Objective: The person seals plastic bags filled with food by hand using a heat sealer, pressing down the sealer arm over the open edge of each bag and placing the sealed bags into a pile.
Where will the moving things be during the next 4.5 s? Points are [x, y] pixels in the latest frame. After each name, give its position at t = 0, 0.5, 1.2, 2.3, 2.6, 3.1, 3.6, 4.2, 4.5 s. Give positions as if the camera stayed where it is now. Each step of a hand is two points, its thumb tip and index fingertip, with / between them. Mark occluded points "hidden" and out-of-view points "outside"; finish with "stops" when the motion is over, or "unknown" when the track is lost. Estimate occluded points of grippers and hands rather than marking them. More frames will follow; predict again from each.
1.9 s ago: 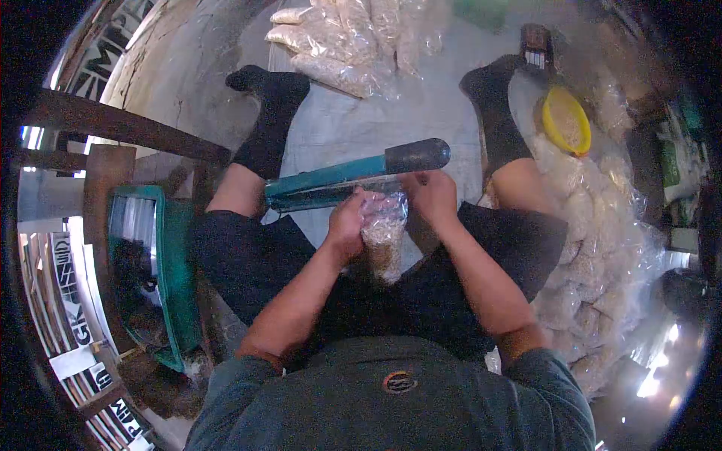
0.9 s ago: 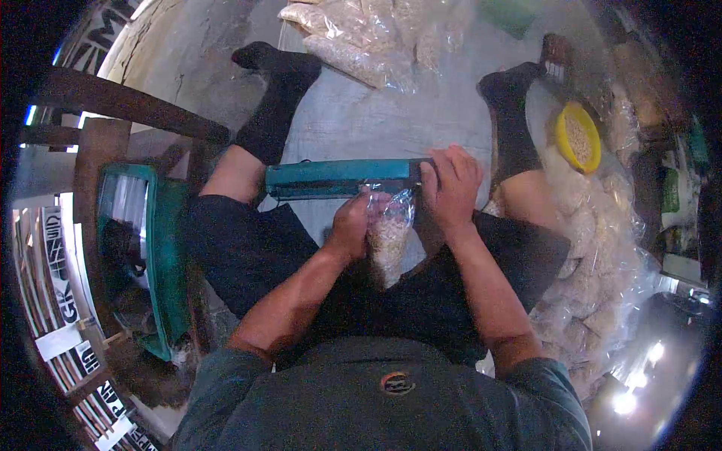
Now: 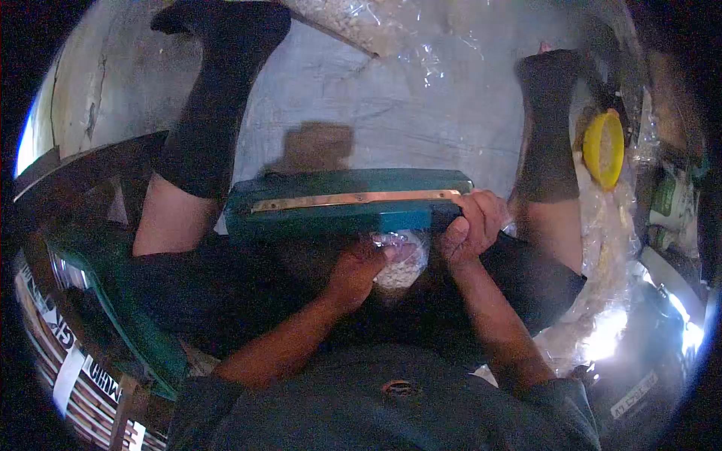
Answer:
teal heat sealer with black handle: [355, 206] [355, 207] [368, 228] [368, 216] stops
clear plastic bag of pale food: [398, 262] [395, 269] [394, 289] [393, 309] [356, 345] hidden hidden hidden hidden
clear plastic bag of pale food: outside outside outside outside outside outside [627, 299] [437, 396] [427, 399]
left hand: [387, 251]/[395, 248] [389, 251]/[398, 246] [388, 250]/[404, 242] [393, 331]/[399, 303] [371, 357]/[368, 337] [250, 414]/[243, 402] [357, 402]/[336, 390] [418, 403]/[416, 398] [422, 404]/[423, 395]
right hand: [459, 221]/[458, 198] [460, 227]/[460, 200] [479, 251]/[485, 237] [394, 332]/[396, 294] [463, 389]/[451, 353] [477, 52]/[490, 39] [662, 319]/[668, 291] [468, 391]/[467, 385] [461, 394]/[469, 384]

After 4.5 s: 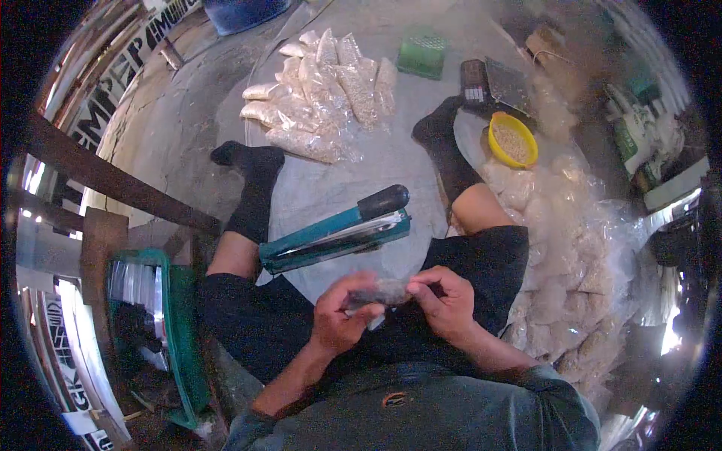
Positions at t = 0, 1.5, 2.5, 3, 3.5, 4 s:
clear plastic bag of pale food: [381, 298] [385, 296] [389, 308] [382, 303] [384, 308] [367, 281]
left hand: [373, 294]/[371, 286] [363, 291]/[358, 285] [363, 292]/[368, 289] [349, 284]/[353, 278] [357, 287]/[372, 287] [339, 250]/[352, 249]
right hand: [409, 288]/[413, 281] [419, 283]/[414, 280] [419, 291]/[415, 289] [426, 283]/[419, 273] [416, 280]/[407, 284] [371, 227]/[374, 235]

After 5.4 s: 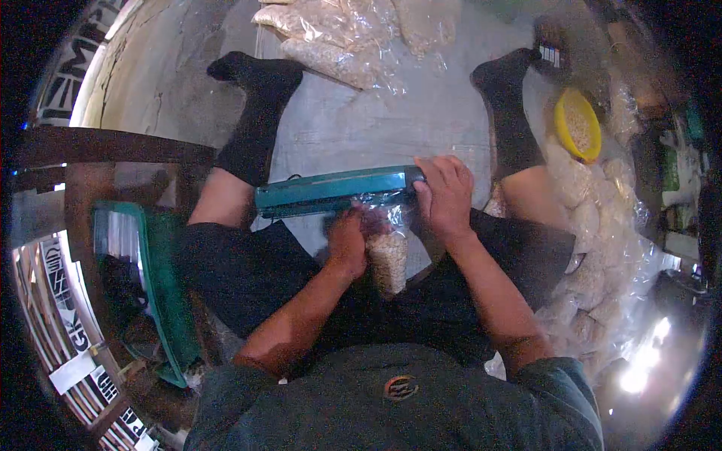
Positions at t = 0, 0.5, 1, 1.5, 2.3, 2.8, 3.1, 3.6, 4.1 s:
clear plastic bag of pale food: [386, 250] [388, 238] [386, 226] [387, 250] [384, 256] [394, 281] [395, 293] [381, 303] [381, 330]
left hand: [360, 208]/[376, 213] [372, 221]/[381, 222] [373, 216]/[380, 222] [376, 218]/[382, 216] [375, 213]/[385, 211] [382, 265]/[398, 262] [379, 286]/[396, 282] [336, 294]/[356, 273] [284, 280]/[313, 262]
right hand: [416, 183]/[421, 162] [413, 176]/[417, 161] [415, 177]/[419, 166] [418, 180]/[419, 164] [436, 238]/[458, 212] [396, 318]/[394, 274] [393, 330]/[385, 290] [392, 325]/[384, 280] [412, 370]/[399, 337]

